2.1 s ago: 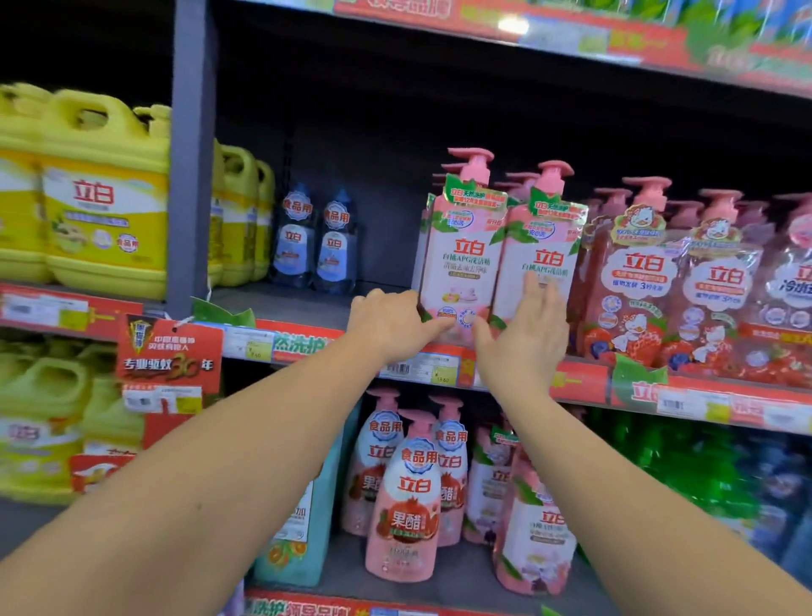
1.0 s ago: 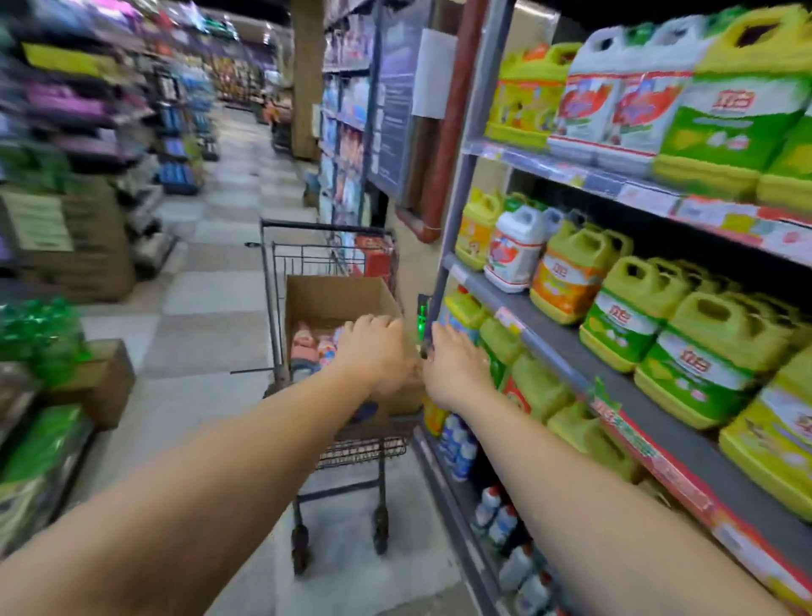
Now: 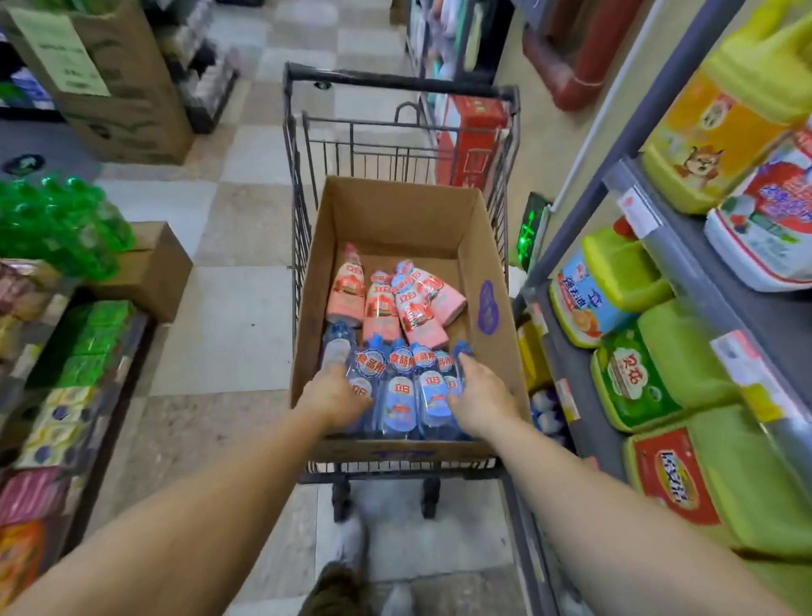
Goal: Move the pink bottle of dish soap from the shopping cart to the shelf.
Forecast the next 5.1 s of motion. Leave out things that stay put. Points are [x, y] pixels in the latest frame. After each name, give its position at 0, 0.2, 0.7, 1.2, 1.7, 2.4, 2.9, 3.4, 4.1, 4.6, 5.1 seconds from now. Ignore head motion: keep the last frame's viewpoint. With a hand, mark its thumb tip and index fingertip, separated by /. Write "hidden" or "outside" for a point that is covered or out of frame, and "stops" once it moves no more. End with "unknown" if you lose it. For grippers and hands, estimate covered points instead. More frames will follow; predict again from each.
pink pomegranate dish soap bottle: [419, 315] [419, 315] [419, 315] [414, 314] [413, 314] [418, 309] [416, 295] [416, 228] [598, 229] hidden hidden
left hand: [373, 396]/[348, 354] [370, 389]/[344, 366] [392, 328]/[376, 323] [385, 321]/[369, 314] [391, 330]/[374, 318] [410, 325]/[388, 331] [403, 327]/[388, 332] [414, 283]/[406, 262] [513, 335]/[529, 291] unknown
right hand: [447, 390]/[461, 350] [432, 380]/[442, 346] [423, 338]/[434, 313] [422, 338]/[431, 309] [413, 338]/[425, 325] [415, 335]/[428, 319] [415, 323]/[425, 308] [410, 265]/[423, 244] [585, 230]/[632, 208] unknown

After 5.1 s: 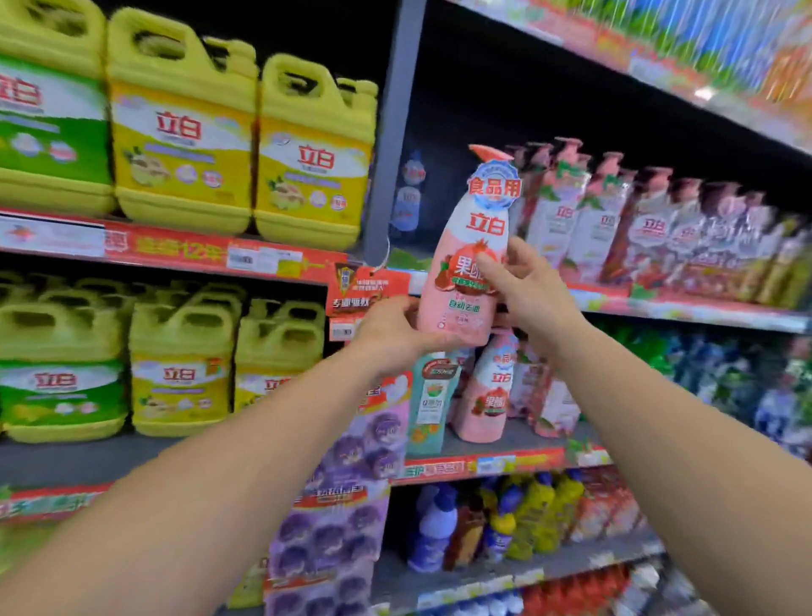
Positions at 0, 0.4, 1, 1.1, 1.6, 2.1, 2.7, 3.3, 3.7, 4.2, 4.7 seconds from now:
pink pomegranate dish soap bottle: [471, 254] [493, 182] [476, 209] [476, 208] [474, 210] [468, 210] [464, 209] [464, 207] [463, 208] [498, 201] hidden
left hand: [460, 345]/[443, 320] [484, 253]/[458, 233] [467, 263]/[447, 253] [466, 261]/[447, 251] [484, 282]/[464, 263] [465, 295]/[465, 259] [465, 295]/[467, 258] [465, 296]/[466, 259] [463, 296]/[466, 258] [432, 241]/[415, 227] outside
right hand: [476, 260]/[476, 244] [497, 181]/[499, 168] [472, 241]/[482, 203] [472, 254]/[482, 213] [467, 247]/[487, 222] [462, 244]/[483, 225] [458, 241]/[476, 225] [459, 251]/[452, 234] [461, 252]/[453, 235] [420, 188]/[424, 174] outside

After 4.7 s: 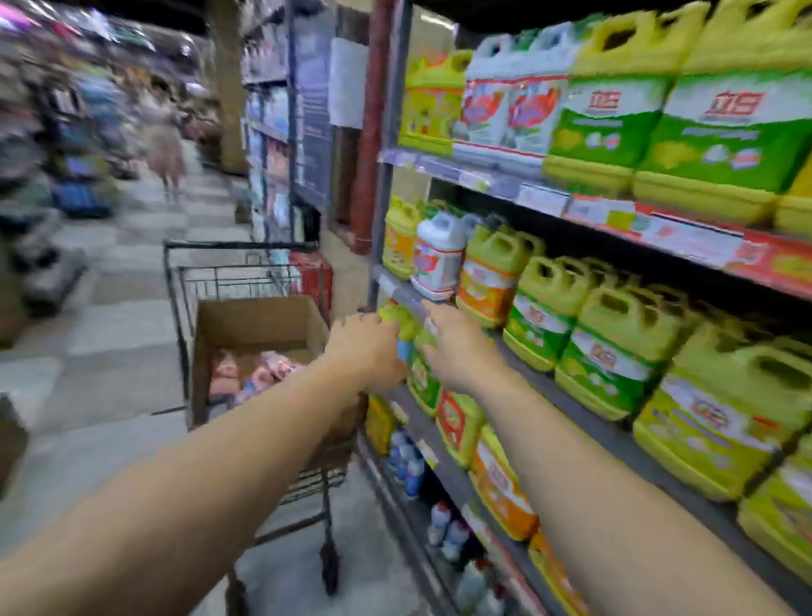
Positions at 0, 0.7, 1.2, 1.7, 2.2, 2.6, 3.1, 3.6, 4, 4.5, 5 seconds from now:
pink pomegranate dish soap bottle: [260, 378] [260, 378] [260, 378] [255, 373] [253, 362] [260, 324] [340, 280] [543, 317] outside hidden hidden
left hand: [411, 366]/[393, 338] [261, 348]/[247, 336] [256, 365]/[240, 364] [265, 382]/[253, 391] [260, 378]/[252, 379] [265, 358]/[265, 349] [332, 332]/[342, 318] [511, 407]/[519, 386] outside unknown
right hand: [413, 349]/[416, 308] [303, 333]/[299, 311] [279, 352]/[279, 343] [259, 376]/[267, 377] [250, 366]/[255, 369] [258, 331]/[262, 324] [330, 292]/[346, 277] [528, 343]/[563, 314] outside unknown

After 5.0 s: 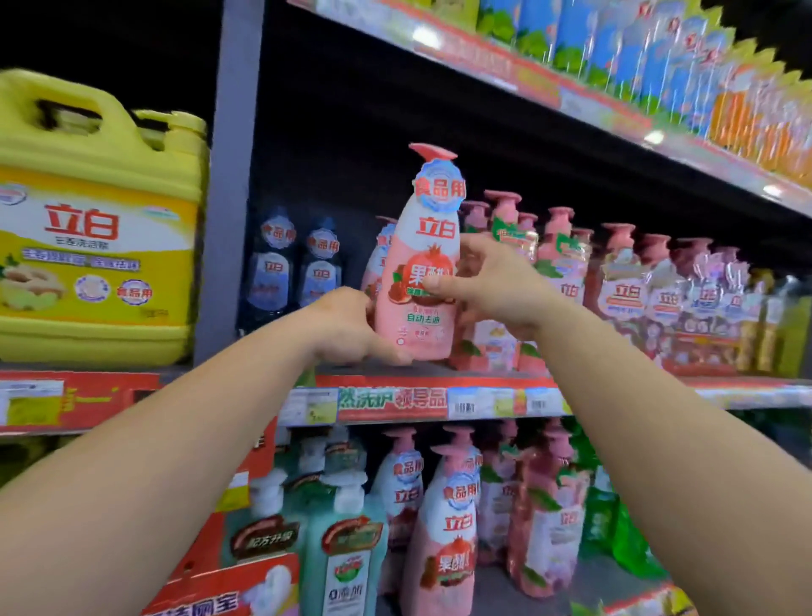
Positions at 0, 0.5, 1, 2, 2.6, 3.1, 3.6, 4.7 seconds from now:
pink pomegranate dish soap bottle: [422, 264] [397, 288] [393, 288] [392, 286] [391, 286] [398, 273] stops
left hand: [412, 360]/[395, 339] [386, 363]/[348, 355] [380, 407]/[348, 368] [377, 406]/[346, 362] [378, 404]/[352, 353] [296, 348]/[302, 320] unknown
right hand: [422, 283]/[430, 255] [389, 339]/[406, 310] [387, 330]/[404, 307] [395, 322]/[413, 299] [396, 342]/[392, 332] [295, 314]/[284, 303] unknown

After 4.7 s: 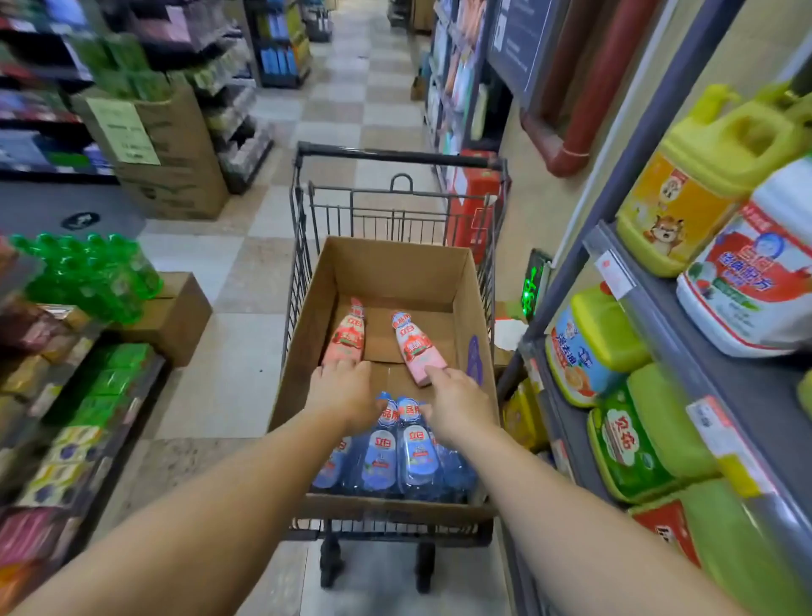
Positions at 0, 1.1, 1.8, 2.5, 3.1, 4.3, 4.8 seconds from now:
pink pomegranate dish soap bottle: [417, 349] [407, 350] [408, 310] [675, 446] hidden hidden hidden
left hand: [390, 398]/[368, 368] [396, 388]/[384, 377] [399, 357]/[394, 330] [594, 544]/[610, 452] unknown
right hand: [421, 402]/[426, 366] [401, 369]/[420, 358] [395, 336]/[414, 321] [605, 489]/[677, 466] unknown

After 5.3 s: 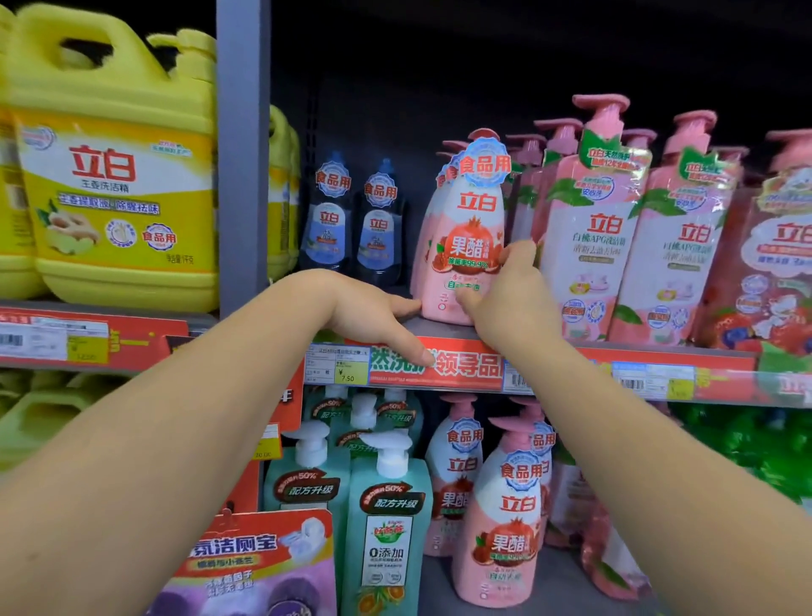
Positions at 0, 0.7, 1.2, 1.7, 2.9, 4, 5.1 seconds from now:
left hand: [435, 359]/[421, 300] [431, 357]/[421, 305] [384, 321]/[370, 274] outside unknown
right hand: [459, 286]/[503, 259] [466, 294]/[459, 289] [374, 287]/[368, 263] outside unknown

